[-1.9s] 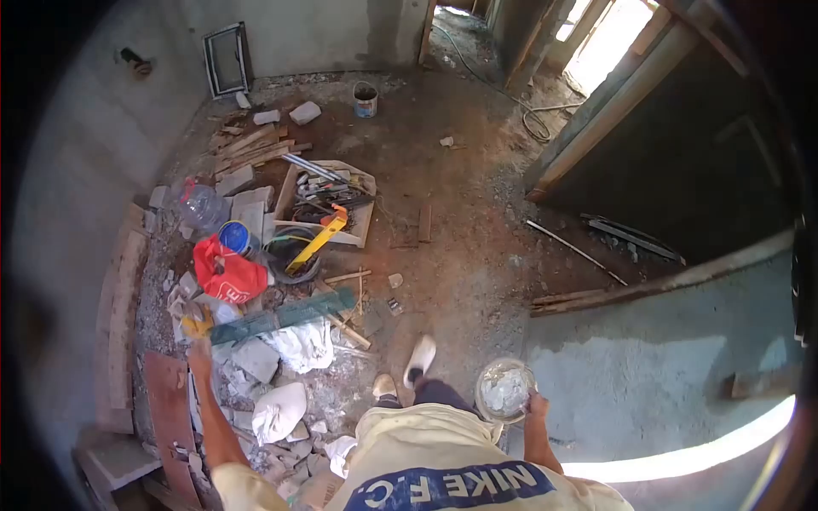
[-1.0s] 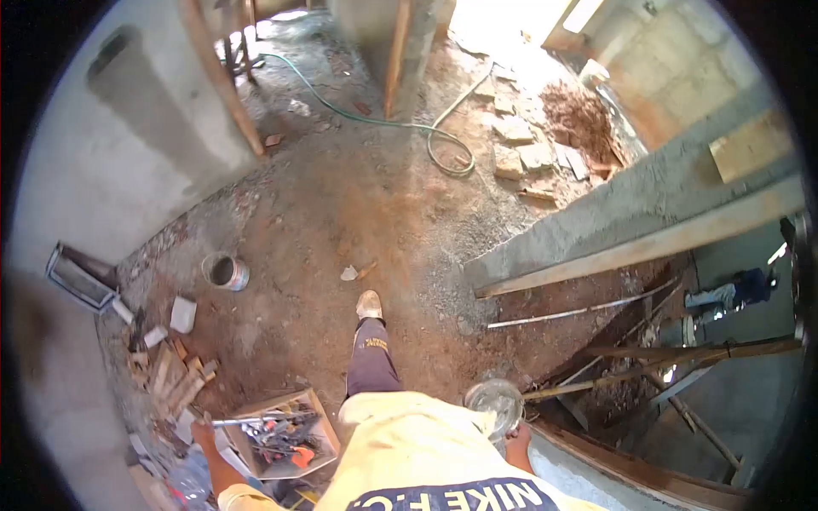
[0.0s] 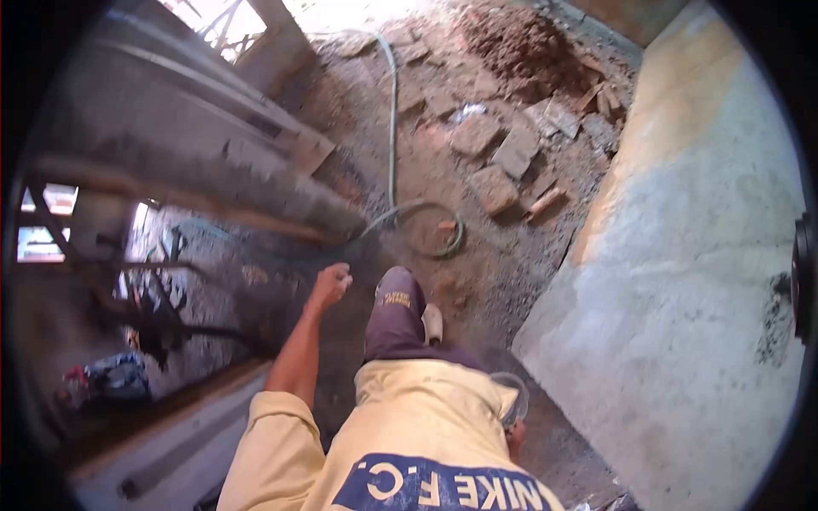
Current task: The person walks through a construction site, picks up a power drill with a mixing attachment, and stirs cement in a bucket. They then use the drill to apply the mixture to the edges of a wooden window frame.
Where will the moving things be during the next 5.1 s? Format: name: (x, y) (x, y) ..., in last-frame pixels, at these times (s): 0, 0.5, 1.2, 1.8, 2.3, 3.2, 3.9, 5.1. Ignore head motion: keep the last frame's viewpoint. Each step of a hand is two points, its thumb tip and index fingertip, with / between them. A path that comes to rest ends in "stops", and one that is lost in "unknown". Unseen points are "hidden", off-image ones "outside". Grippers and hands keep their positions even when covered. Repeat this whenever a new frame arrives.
small grey bucket of cement: (510, 397) (532, 293) (507, 56) outside outside outside stops
left hand: (350, 279)/(347, 267) (326, 109)/(324, 110) outside outside/(344, 1) outside outside outside outside
right hand: (516, 419)/(509, 422) (548, 305)/(540, 316) (524, 53)/(524, 59) outside outside outside outside outside

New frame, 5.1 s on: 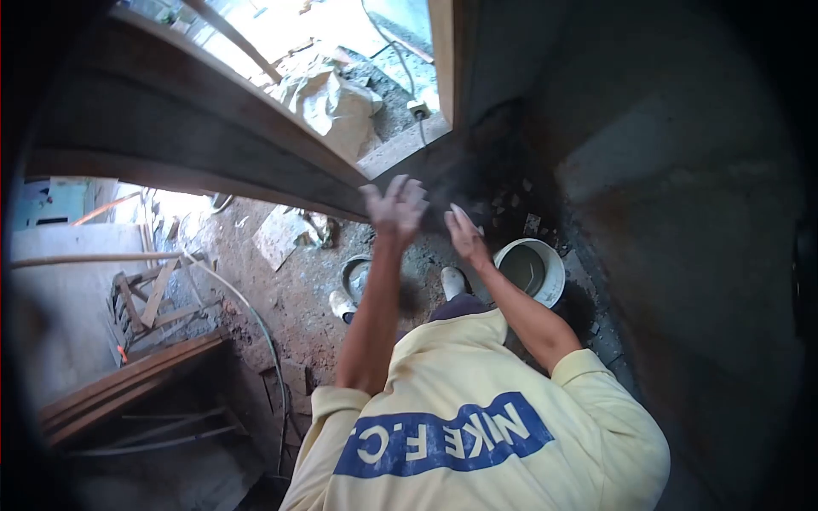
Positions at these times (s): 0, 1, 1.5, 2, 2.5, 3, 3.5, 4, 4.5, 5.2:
corded power drill with mixing paddle: hidden hidden hidden (561, 168) (616, 249) (562, 196) (470, 179) (490, 183) (585, 206) (594, 224)
left hand: (361, 187)/(398, 177) (232, 69)/(140, 80) (119, 169)/(106, 185) (202, 83)/(172, 86) (255, 109)/(188, 108) (313, 317)/(298, 313) (310, 423)/(322, 418) (319, 388)/(332, 382) (327, 306)/(320, 302) (357, 218)/(362, 222)
right hand: (455, 210)/(453, 208) (503, 128)/(502, 131) (503, 109)/(508, 113) (567, 177)/(566, 188) (632, 281)/(621, 282) (590, 247)/(569, 260) (481, 187)/(471, 200) (508, 192)/(499, 203) (619, 244)/(610, 260) (636, 265)/(625, 284)

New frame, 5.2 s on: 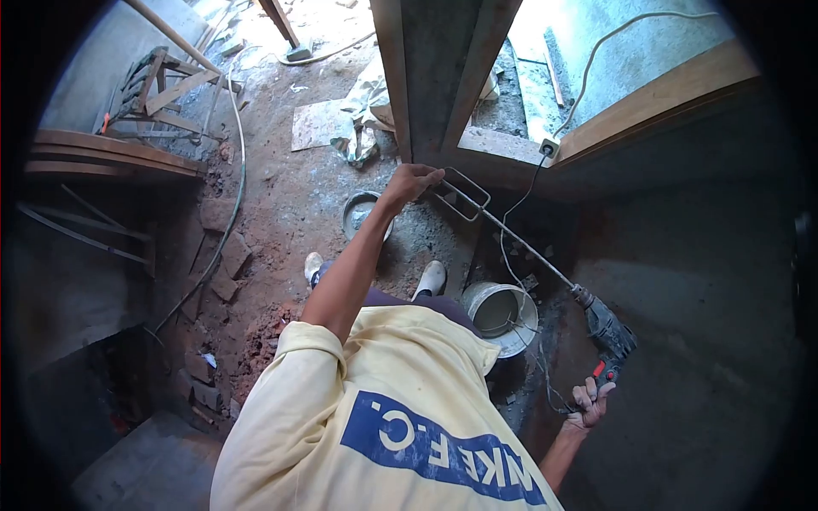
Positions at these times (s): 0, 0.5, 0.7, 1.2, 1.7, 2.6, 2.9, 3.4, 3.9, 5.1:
corded power drill with mixing paddle: (608, 332) (611, 311) (613, 304) (610, 286) (609, 286) (583, 273) (427, 202) (347, 207) (322, 201) (355, 219)
left hand: (443, 170)/(437, 176) (377, 178)/(381, 180) (327, 182)/(331, 189) (302, 218)/(303, 209) (306, 235)/(306, 221) (240, 235)/(247, 227) (264, 345)/(265, 345) (303, 357)/(302, 360) (315, 289)/(318, 286) (471, 131)/(465, 109)
right hand: (615, 385)/(598, 392) (624, 371)/(607, 374) (630, 365)/(612, 366) (635, 354)/(614, 364) (638, 351)/(617, 362) (620, 343)/(601, 335) (457, 231)/(463, 225) (354, 228)/(367, 220) (327, 216)/(335, 201) (353, 233)/(367, 228)

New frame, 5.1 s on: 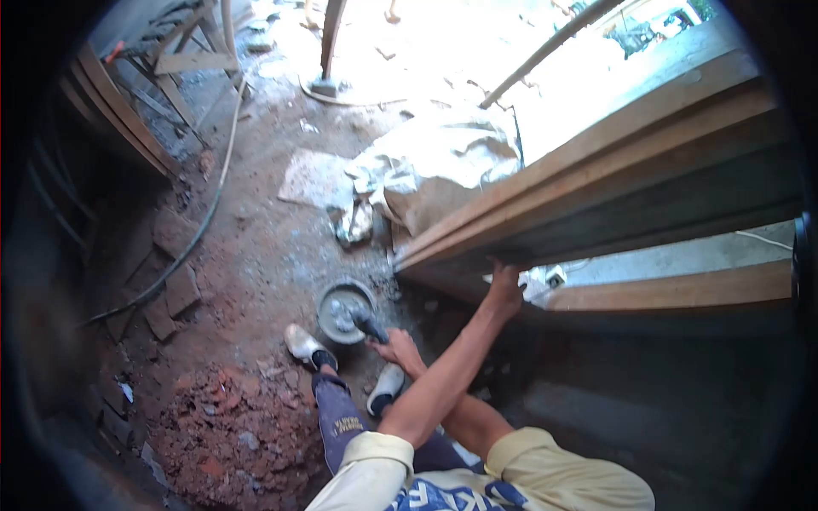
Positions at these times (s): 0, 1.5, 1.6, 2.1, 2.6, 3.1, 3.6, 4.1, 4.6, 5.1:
corded power drill with mixing paddle: (369, 327) (362, 323) (359, 322) (362, 325) (350, 337) (365, 320) (362, 349) (364, 317) (353, 326) (365, 321)
left hand: (518, 279)/(518, 254) (431, 362)/(417, 348) (430, 367)/(420, 359) (417, 373)/(408, 378) (398, 393)/(390, 389) (369, 388)/(365, 385) (342, 404)/(338, 401) (344, 398)/(342, 390) (348, 395)/(345, 389) (347, 408)/(342, 412)
right hand: (367, 344)/(378, 339) (367, 338)/(387, 334) (363, 338)/(381, 333) (369, 341)/(388, 339) (354, 350)/(369, 341) (371, 335)/(384, 325) (373, 362)/(377, 349) (370, 334)/(384, 330) (359, 339)/(372, 334) (368, 335)/(382, 336)

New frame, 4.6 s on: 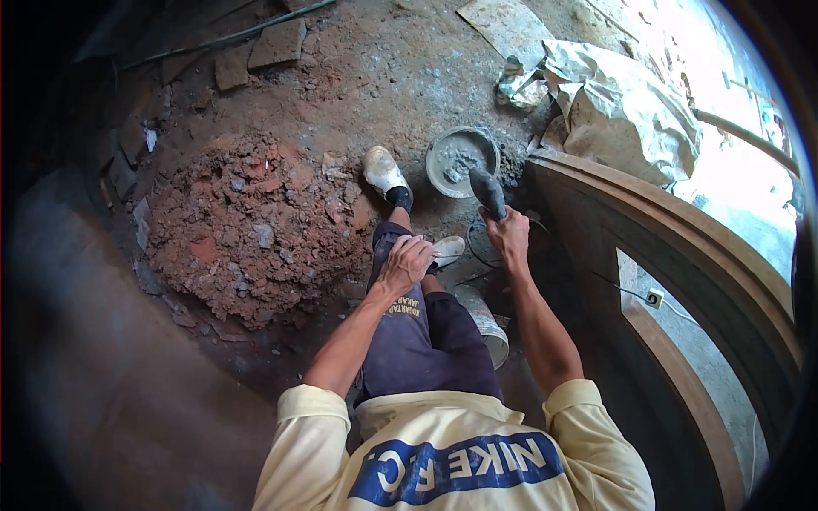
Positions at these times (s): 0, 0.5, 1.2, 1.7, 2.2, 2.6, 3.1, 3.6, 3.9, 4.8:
corded power drill with mixing paddle: (487, 192) (508, 198) (489, 202) (508, 216) (493, 195) (487, 209) (515, 204) (498, 193) (521, 202) (502, 184)
left hand: (429, 259)/(431, 251) (423, 276)/(413, 275) (425, 265)/(411, 265) (424, 260)/(418, 254) (418, 252)/(412, 250) (417, 251)/(412, 246) (419, 249)/(412, 246) (423, 249)/(416, 244) (424, 250)/(419, 244) (432, 250)/(426, 246)
right hand: (485, 211)/(498, 214) (504, 217)/(512, 226) (487, 219)/(498, 223) (508, 241)/(518, 239) (494, 217)/(505, 216) (486, 231)/(497, 233) (513, 226)/(522, 228) (502, 215)/(511, 217) (519, 223)/(530, 227) (506, 205)/(515, 206)

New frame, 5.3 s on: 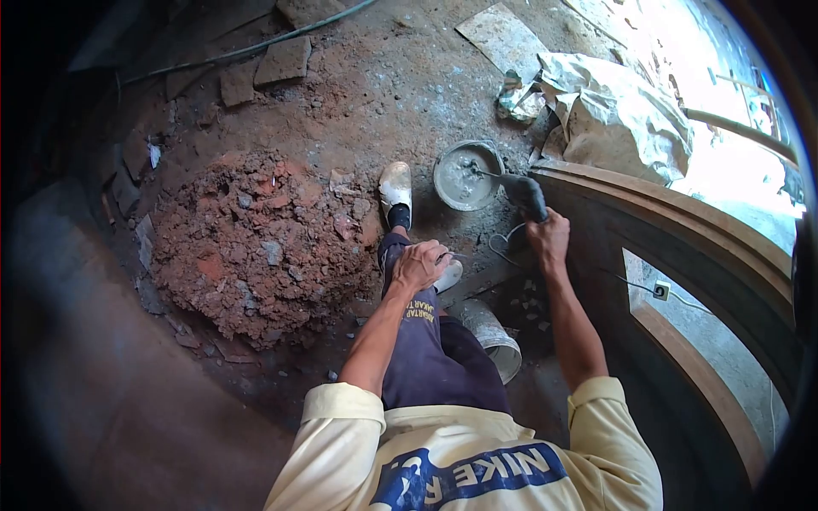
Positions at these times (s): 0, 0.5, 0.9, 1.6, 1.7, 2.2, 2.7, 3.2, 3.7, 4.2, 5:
corded power drill with mixing paddle: (524, 195) (533, 212) (512, 207) (500, 213) (509, 211) (498, 194) (526, 198) (507, 194) (505, 198) stops
left hand: (450, 257)/(443, 253) (448, 262)/(441, 255) (443, 261)/(437, 258) (441, 263)/(435, 260) (441, 262)/(435, 259) (443, 260)/(436, 257) (444, 257)/(437, 254) (441, 261)/(436, 258) (441, 266)/(435, 264) (440, 267)/(433, 265) (436, 270)/(430, 267)
right hand: (526, 213)/(536, 215) (534, 233)/(544, 235) (510, 229)/(519, 236) (502, 234)/(510, 237) (510, 232)/(519, 235) (501, 212)/(509, 214) (525, 217)/(535, 222) (500, 209)/(516, 220) (501, 213)/(518, 223) stops

